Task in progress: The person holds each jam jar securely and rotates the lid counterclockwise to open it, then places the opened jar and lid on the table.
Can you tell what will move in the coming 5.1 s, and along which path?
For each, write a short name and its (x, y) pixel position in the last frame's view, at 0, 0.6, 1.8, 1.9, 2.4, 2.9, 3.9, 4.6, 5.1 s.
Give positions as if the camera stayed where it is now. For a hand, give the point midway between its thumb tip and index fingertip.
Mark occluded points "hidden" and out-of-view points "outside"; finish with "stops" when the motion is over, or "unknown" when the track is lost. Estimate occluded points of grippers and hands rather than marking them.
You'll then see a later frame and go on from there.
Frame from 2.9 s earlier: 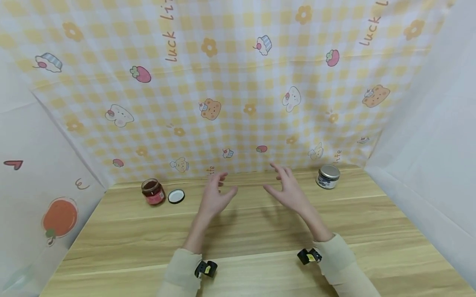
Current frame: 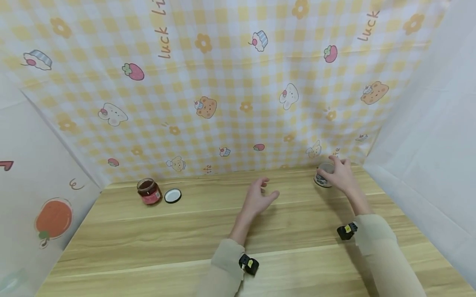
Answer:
dark jam jar with white and blue label: (324, 177) (325, 177) (313, 187) (312, 188) (308, 190) (306, 190) (306, 188) (305, 184) (300, 185)
silver metal jar lid: (326, 168) (327, 168) (315, 178) (314, 179) (310, 181) (308, 182) (308, 181) (307, 178) (303, 177)
left hand: (273, 187) (278, 186) (301, 190) (303, 190) (310, 191) (308, 192) (311, 191) (312, 188) (308, 187)
right hand: (323, 163) (324, 167) (311, 178) (310, 180) (307, 183) (305, 184) (306, 183) (304, 178) (300, 177)

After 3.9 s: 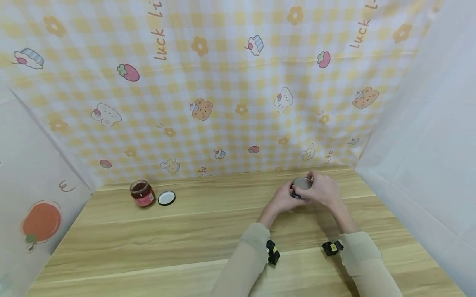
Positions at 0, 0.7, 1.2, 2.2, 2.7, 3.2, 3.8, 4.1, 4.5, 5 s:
dark jam jar with white and blue label: (300, 191) (299, 186) (295, 186) (284, 187) (275, 188) (267, 190) (251, 193) (244, 195) (238, 200) (239, 201)
silver metal jar lid: (302, 183) (302, 180) (298, 179) (287, 179) (278, 181) (270, 183) (254, 186) (246, 188) (241, 192) (241, 194)
left hand: (305, 193) (306, 190) (302, 189) (292, 191) (282, 191) (274, 193) (259, 196) (251, 198) (246, 202) (247, 204)
right hand: (300, 185) (298, 180) (294, 179) (283, 180) (273, 183) (264, 185) (248, 188) (240, 191) (234, 196) (235, 196)

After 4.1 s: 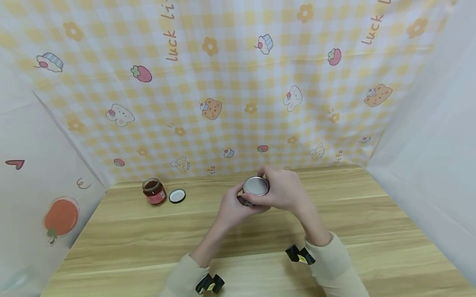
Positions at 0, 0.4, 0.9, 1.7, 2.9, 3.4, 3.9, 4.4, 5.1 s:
dark jam jar with white and blue label: (254, 193) (248, 198) (249, 199) (248, 201) (248, 214) (247, 222) (245, 217) (243, 197) (244, 196)
silver metal jar lid: (256, 186) (251, 190) (251, 192) (251, 194) (250, 202) (247, 207) (246, 201) (245, 187) (250, 187)
left hand: (261, 196) (256, 200) (256, 202) (255, 205) (252, 220) (248, 226) (248, 219) (249, 203) (250, 198)
right hand: (250, 190) (244, 194) (246, 194) (245, 196) (241, 206) (238, 211) (244, 203) (243, 187) (244, 189)

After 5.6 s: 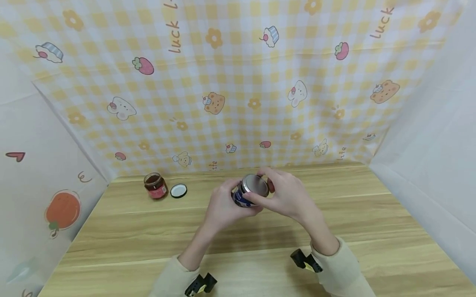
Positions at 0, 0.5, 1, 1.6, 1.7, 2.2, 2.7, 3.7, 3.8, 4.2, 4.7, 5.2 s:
dark jam jar with white and blue label: (248, 194) (250, 197) (251, 202) (253, 213) (253, 213) (253, 221) (252, 228) (245, 204) (244, 201) (241, 195) (235, 189) (227, 183)
silver metal jar lid: (255, 186) (257, 189) (256, 193) (257, 200) (257, 201) (256, 207) (256, 211) (263, 190) (264, 189) (265, 185) (264, 177) (264, 174)
left hand: (254, 196) (256, 202) (258, 207) (256, 219) (255, 220) (253, 227) (252, 232) (249, 207) (249, 205) (246, 199) (240, 191) (231, 185)
right hand: (248, 189) (250, 193) (250, 198) (250, 205) (250, 206) (249, 211) (248, 215) (257, 191) (257, 189) (260, 184) (261, 179) (260, 177)

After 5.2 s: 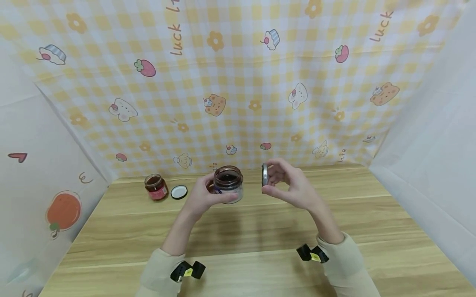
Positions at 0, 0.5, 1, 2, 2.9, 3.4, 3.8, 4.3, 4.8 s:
dark jam jar with white and blue label: (228, 185) (225, 184) (221, 183) (210, 186) (206, 188) (204, 190) (203, 190) (202, 188) (201, 186)
silver metal jar lid: (265, 176) (261, 177) (257, 181) (243, 191) (231, 197) (228, 195) (225, 195) (224, 193) (224, 189)
left hand: (232, 186) (229, 186) (225, 185) (211, 187) (206, 188) (204, 189) stops
right hand: (261, 178) (257, 179) (253, 183) (239, 192) (227, 198) (224, 197) (222, 199) (221, 197) (221, 193)

